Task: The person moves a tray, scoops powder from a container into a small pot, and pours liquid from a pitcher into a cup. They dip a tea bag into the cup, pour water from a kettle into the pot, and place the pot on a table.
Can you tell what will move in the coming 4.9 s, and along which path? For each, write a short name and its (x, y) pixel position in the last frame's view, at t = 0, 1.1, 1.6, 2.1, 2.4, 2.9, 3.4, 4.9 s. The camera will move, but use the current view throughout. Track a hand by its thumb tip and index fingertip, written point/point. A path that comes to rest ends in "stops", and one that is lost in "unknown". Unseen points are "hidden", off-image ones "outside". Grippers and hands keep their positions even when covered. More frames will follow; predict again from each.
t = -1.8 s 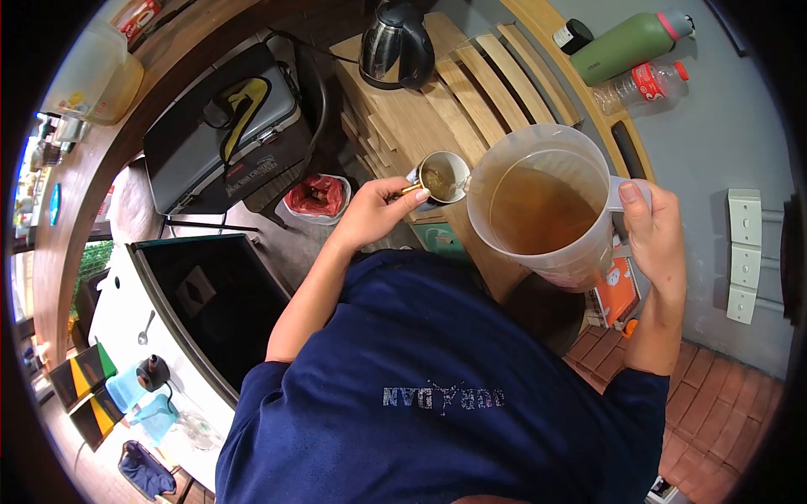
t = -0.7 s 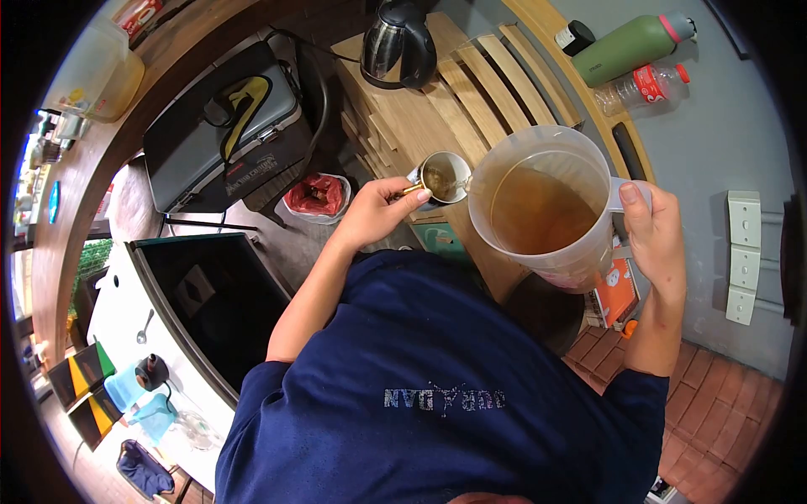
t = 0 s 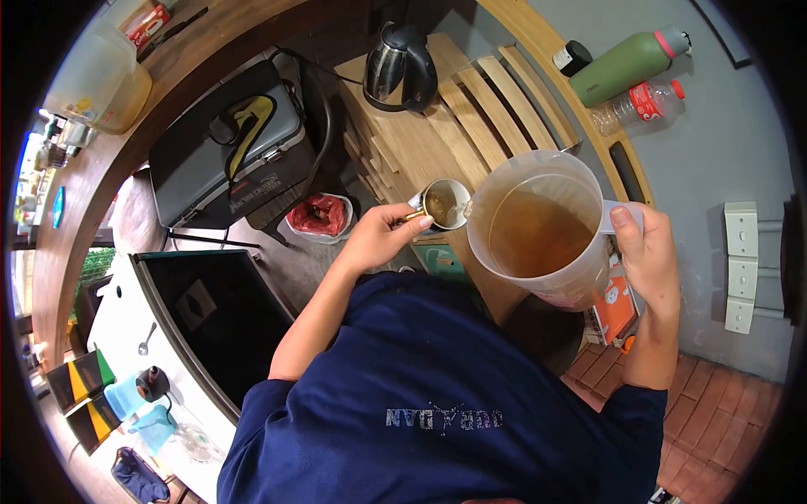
white cup with gold handle: (444, 205) (447, 208) (448, 207) (451, 203) (455, 200) (458, 196) (458, 197) (447, 208)
translucent plastic pitcher of brown tea: (541, 229) (543, 228) (544, 223) (546, 218) (549, 215) (547, 213) (546, 216) (528, 237)
left hand: (427, 219)/(423, 224) (432, 221)/(429, 219) (434, 219)/(424, 227) (436, 215)/(429, 221) (441, 211)/(434, 218) (443, 207)/(437, 215) (444, 210)/(438, 216) (432, 220)/(429, 222)
right hand: (612, 206)/(603, 219) (600, 210)/(599, 224) (599, 207)/(600, 221) (599, 203)/(600, 217) (600, 198)/(599, 211) (599, 195)/(597, 211) (600, 196)/(596, 213) (587, 218)/(585, 232)

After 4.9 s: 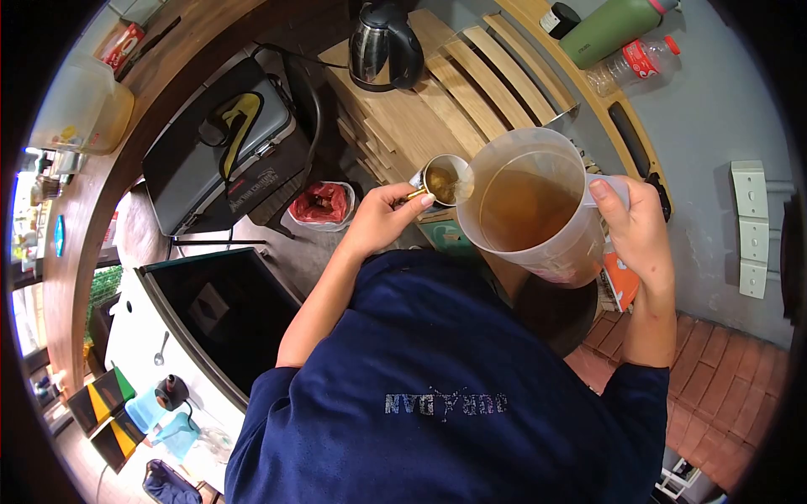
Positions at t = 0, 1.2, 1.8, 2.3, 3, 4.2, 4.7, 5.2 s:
white cup with gold handle: (445, 181) (498, 177) (501, 199) (499, 194) (483, 189) (333, 180) (195, 111) (191, 25)
translucent plastic pitcher of brown tea: (531, 204) (574, 224) (565, 216) (565, 217) (567, 224) (564, 229) (564, 229) hidden
left hand: (431, 196)/(428, 198) (476, 187)/(470, 200) (482, 210)/(476, 220) (481, 205)/(474, 218) (462, 199)/(459, 211) (314, 205)/(326, 211) (171, 138)/(188, 142) (168, 41)/(179, 52)
right hand: (591, 181)/(591, 195) (615, 266)/(599, 277) (604, 254)/(589, 255) (604, 254)/(589, 263) (606, 260)/(603, 261) (369, 203)/(363, 150) (223, 137)/(222, 92) (213, 36)/(214, 4)

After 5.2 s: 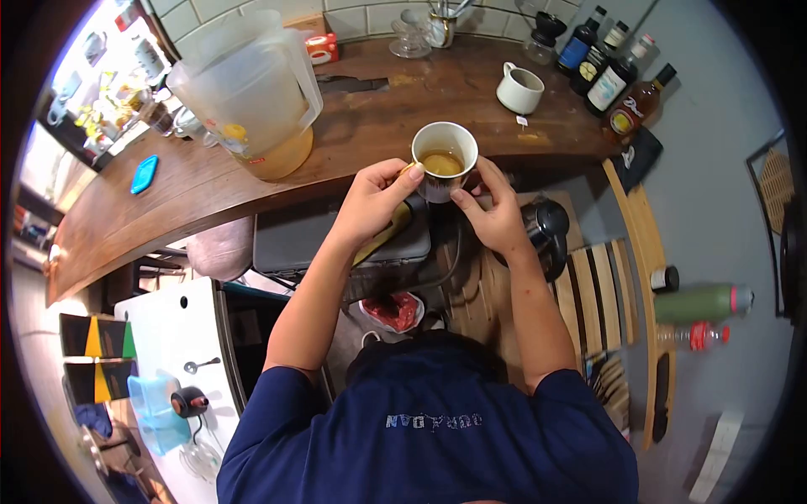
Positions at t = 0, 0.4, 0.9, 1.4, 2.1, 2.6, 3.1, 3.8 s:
white cup with gold handle: (443, 160) (437, 102) (421, 96) stops
tea bag with string and tag: hidden hidden hidden hidden hidden hidden (524, 82) (474, 37)
left hand: (420, 165)/(420, 183) (412, 104)/(411, 122) (399, 96)/(400, 115) (399, 101)/(399, 117) (408, 107)/(403, 117) stops
right hand: (454, 191)/(468, 149) (445, 125)/(451, 98) (433, 117)/(443, 95) (431, 119)/(444, 97) (477, 100)/(483, 92) (522, 116)/(533, 121) (550, 57)/(551, 59) outside

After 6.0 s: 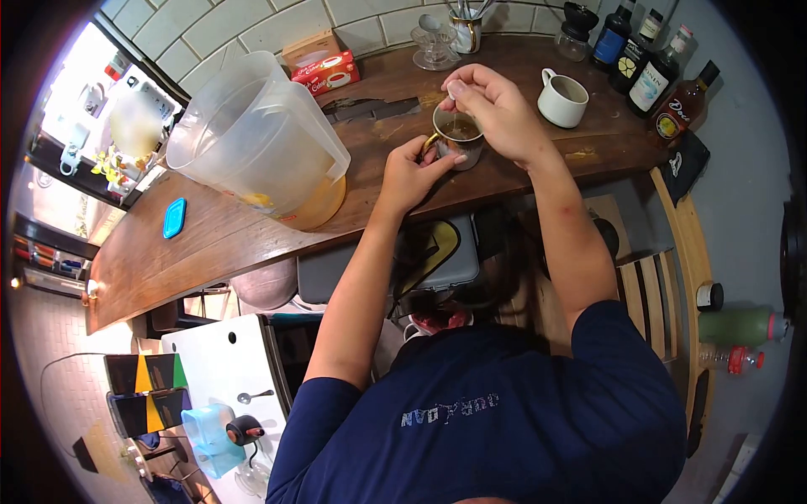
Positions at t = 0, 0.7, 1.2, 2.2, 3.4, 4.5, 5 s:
right hand: (457, 76)/(446, 79) (472, 92)/(463, 93) (485, 77)/(473, 77) (466, 98)/(464, 96) (493, 72)/(479, 64) (492, 62)/(477, 60) (475, 71)/(461, 69)

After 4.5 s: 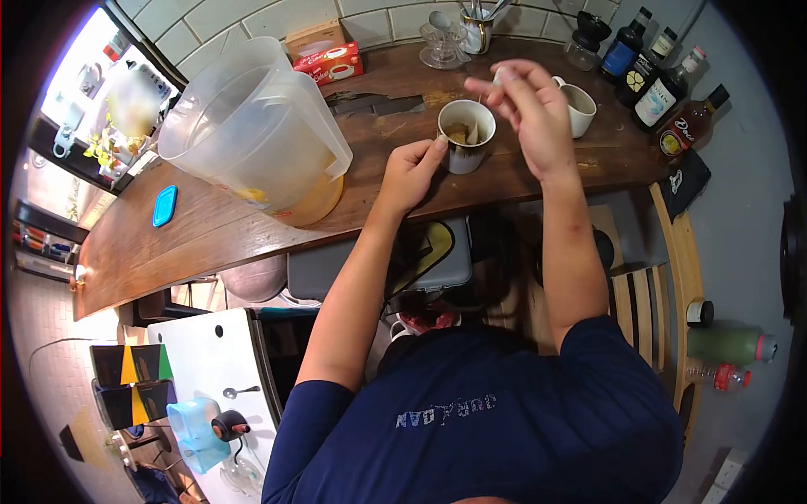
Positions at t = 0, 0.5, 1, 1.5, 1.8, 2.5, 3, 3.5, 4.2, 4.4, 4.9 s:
right hand: (509, 68)/(494, 64) (491, 75)/(476, 72) (503, 60)/(487, 58) (510, 70)/(495, 65) (519, 68)/(502, 65) (523, 63)/(503, 56) (500, 79)/(484, 76) (510, 77)/(494, 75) (502, 83)/(486, 82) (528, 71)/(510, 63) (511, 79)/(494, 74)

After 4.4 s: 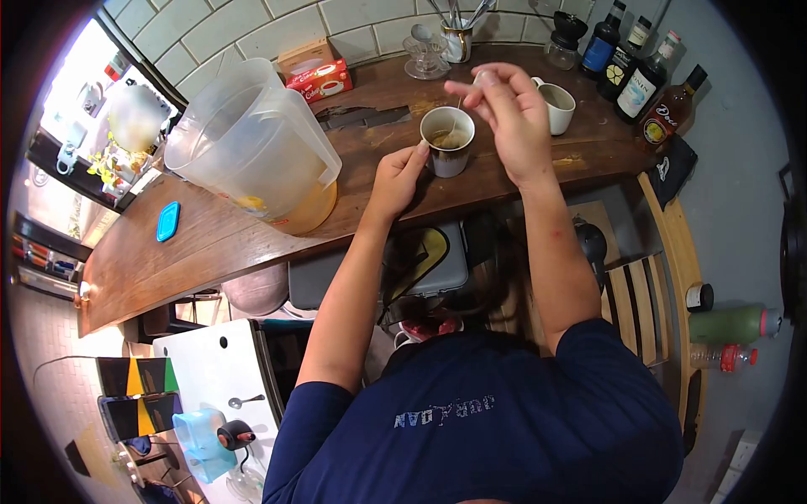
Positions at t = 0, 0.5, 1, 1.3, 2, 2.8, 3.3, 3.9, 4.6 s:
right hand: (494, 72)/(478, 66) (481, 81)/(466, 79) (483, 74)/(469, 70) (485, 74)/(470, 70) (464, 92)/(455, 93) (466, 88)/(454, 84) (471, 69)/(457, 65) (462, 77)/(452, 74) (457, 90)/(448, 85)

